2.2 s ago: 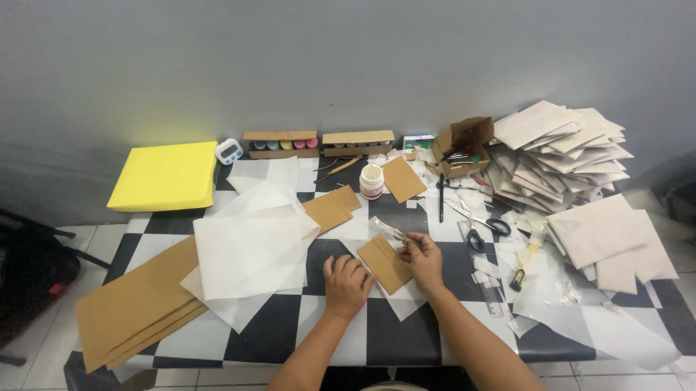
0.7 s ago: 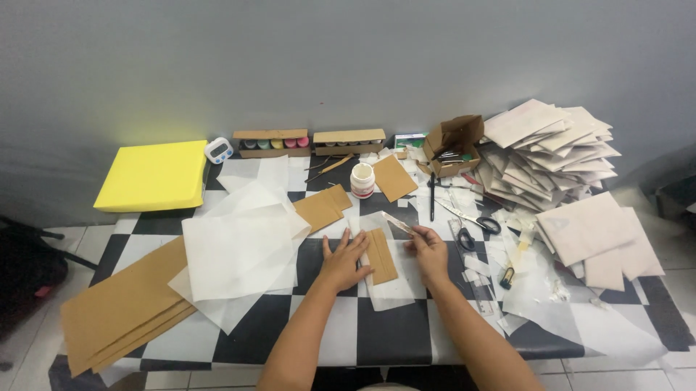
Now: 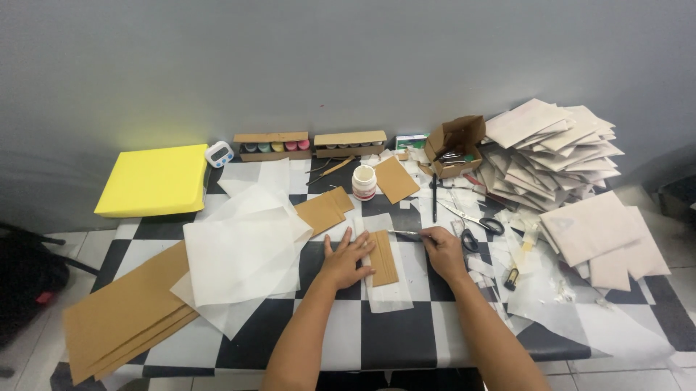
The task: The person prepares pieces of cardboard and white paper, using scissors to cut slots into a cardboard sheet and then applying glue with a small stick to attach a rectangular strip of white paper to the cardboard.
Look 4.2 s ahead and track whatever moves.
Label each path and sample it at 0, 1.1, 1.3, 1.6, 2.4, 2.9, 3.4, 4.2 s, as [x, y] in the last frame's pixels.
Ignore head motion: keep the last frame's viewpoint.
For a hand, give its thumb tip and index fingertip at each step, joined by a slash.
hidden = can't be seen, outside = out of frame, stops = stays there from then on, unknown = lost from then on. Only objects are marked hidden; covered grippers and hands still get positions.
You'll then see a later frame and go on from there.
small glue spreader stick: [408, 234] [396, 229] [400, 233] [421, 250] [395, 229] [392, 227] [410, 241] [394, 229]
cardboard piece with white paper backing: [382, 258] [387, 245] stops
left hand: [375, 269]/[374, 244] [393, 258]/[373, 237] stops
right hand: [426, 237]/[420, 232] [410, 238]/[404, 230] [417, 246]/[412, 241] [437, 262]/[432, 258] [409, 239]/[405, 239] [408, 240]/[404, 240] [426, 251]/[421, 253] [410, 240]/[407, 242]

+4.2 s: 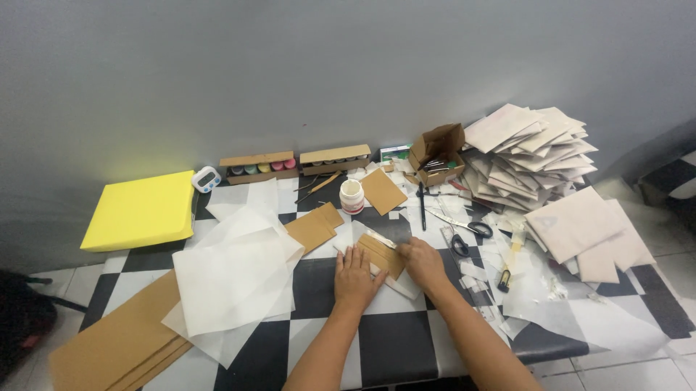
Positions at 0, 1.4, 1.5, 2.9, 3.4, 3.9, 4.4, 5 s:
small glue spreader stick: [386, 241] [409, 259] [417, 262] [416, 263] [383, 238] [391, 243] [395, 249] [402, 252]
right hand: [402, 251]/[400, 253] [428, 268]/[423, 270] [436, 273]/[431, 275] [438, 278]/[431, 274] [402, 249]/[393, 246] [414, 253]/[407, 252] [418, 259]/[408, 258] [424, 265]/[416, 262]

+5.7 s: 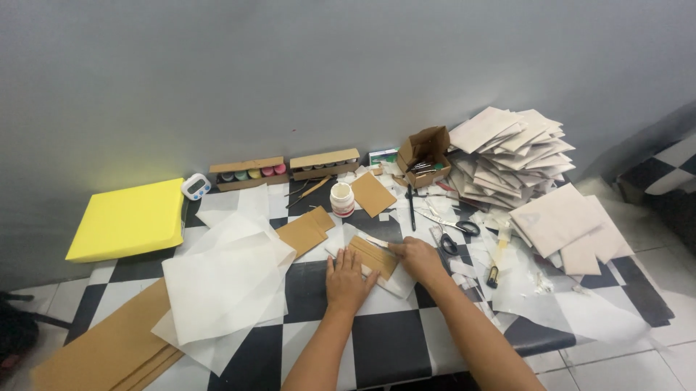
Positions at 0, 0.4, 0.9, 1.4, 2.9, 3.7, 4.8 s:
small glue spreader stick: [378, 241] [411, 262] [400, 257] [403, 257] [400, 260] [349, 187] [348, 179]
left hand: [378, 270]/[358, 253] [378, 271]/[357, 253] [377, 272]/[357, 254] [377, 272]/[357, 253] [378, 270]/[357, 253] [371, 283]/[357, 254] [370, 282]/[359, 258]
right hand: [398, 254]/[393, 254] [431, 275]/[423, 273] [421, 268]/[412, 265] [420, 265]/[409, 258] [421, 272]/[407, 259] [369, 199]/[356, 188] [382, 243]/[383, 241]

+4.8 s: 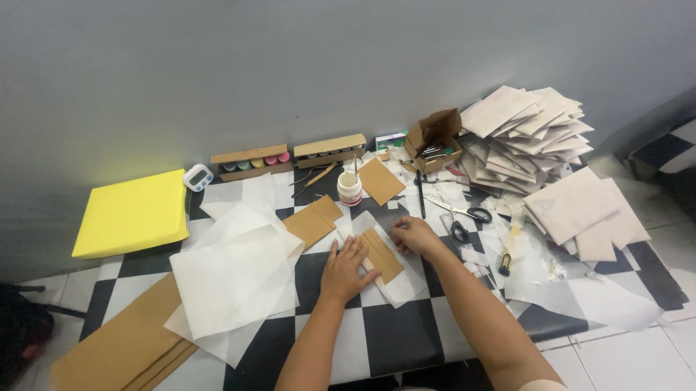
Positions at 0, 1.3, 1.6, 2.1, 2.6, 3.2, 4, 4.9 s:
left hand: [380, 270]/[368, 246] [372, 259]/[383, 239] [373, 256]/[380, 239] [380, 266]/[377, 243] [379, 267]/[375, 245] [380, 266]/[375, 241] [382, 269]/[387, 240] [380, 265]/[388, 245]
right hand: [391, 231]/[393, 229] [384, 267]/[381, 264] [380, 265]/[386, 263] [390, 240]/[375, 236] [383, 243]/[370, 235] [416, 276]/[400, 267] [415, 276]/[398, 265] [403, 275]/[401, 276]

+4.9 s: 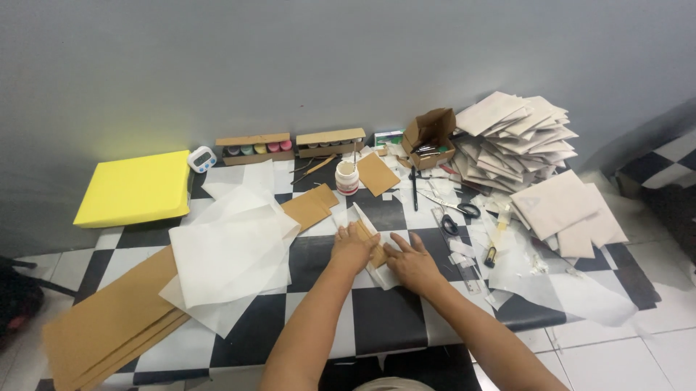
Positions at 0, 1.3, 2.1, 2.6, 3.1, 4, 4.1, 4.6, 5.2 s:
cardboard piece with white paper backing: [372, 247] [371, 246] [369, 246] [363, 246] [355, 244] [353, 245] [350, 247] [342, 248] [349, 249]
left hand: [372, 253]/[380, 235] [370, 253]/[371, 242] [368, 255]/[376, 239] [361, 251]/[340, 230] [338, 242]/[340, 244] [353, 255]/[348, 246] [353, 254]/[350, 244] [324, 249]/[318, 240] [370, 249]/[357, 228]
right hand: [393, 263]/[391, 264] [380, 237]/[369, 225] [379, 216]/[370, 203] [379, 238]/[374, 235] [370, 248]/[373, 243] [364, 242]/[359, 233] [355, 250]/[349, 235] [353, 251]/[350, 236] [355, 258]/[350, 237]

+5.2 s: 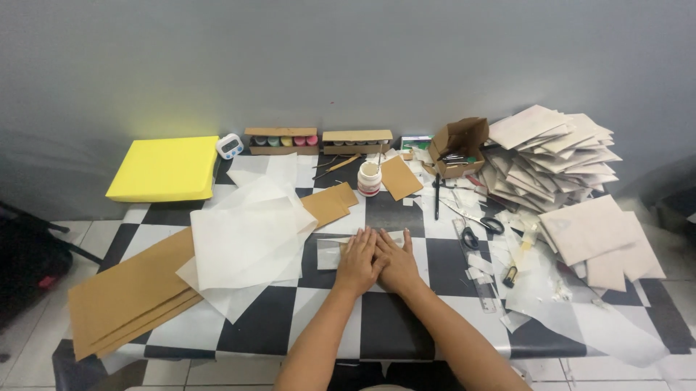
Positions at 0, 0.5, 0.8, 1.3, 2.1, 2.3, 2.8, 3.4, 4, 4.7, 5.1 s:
left hand: [386, 255]/[374, 232] [385, 255]/[374, 238] [380, 255]/[376, 240] [378, 256]/[381, 247] [386, 255]/[387, 243] [380, 251]/[362, 230] [347, 250]/[345, 253] [370, 261]/[370, 250] [368, 264]/[369, 220] [355, 246]/[354, 224] [367, 267]/[361, 237]
right hand: [370, 262]/[366, 240] [385, 260]/[395, 233] [397, 252]/[409, 235] [427, 240]/[424, 255] [392, 261]/[390, 251] [390, 262]/[391, 253] [390, 262]/[389, 253] [376, 267]/[382, 262] [375, 269]/[382, 262] [372, 270]/[382, 264] [375, 267]/[380, 259]

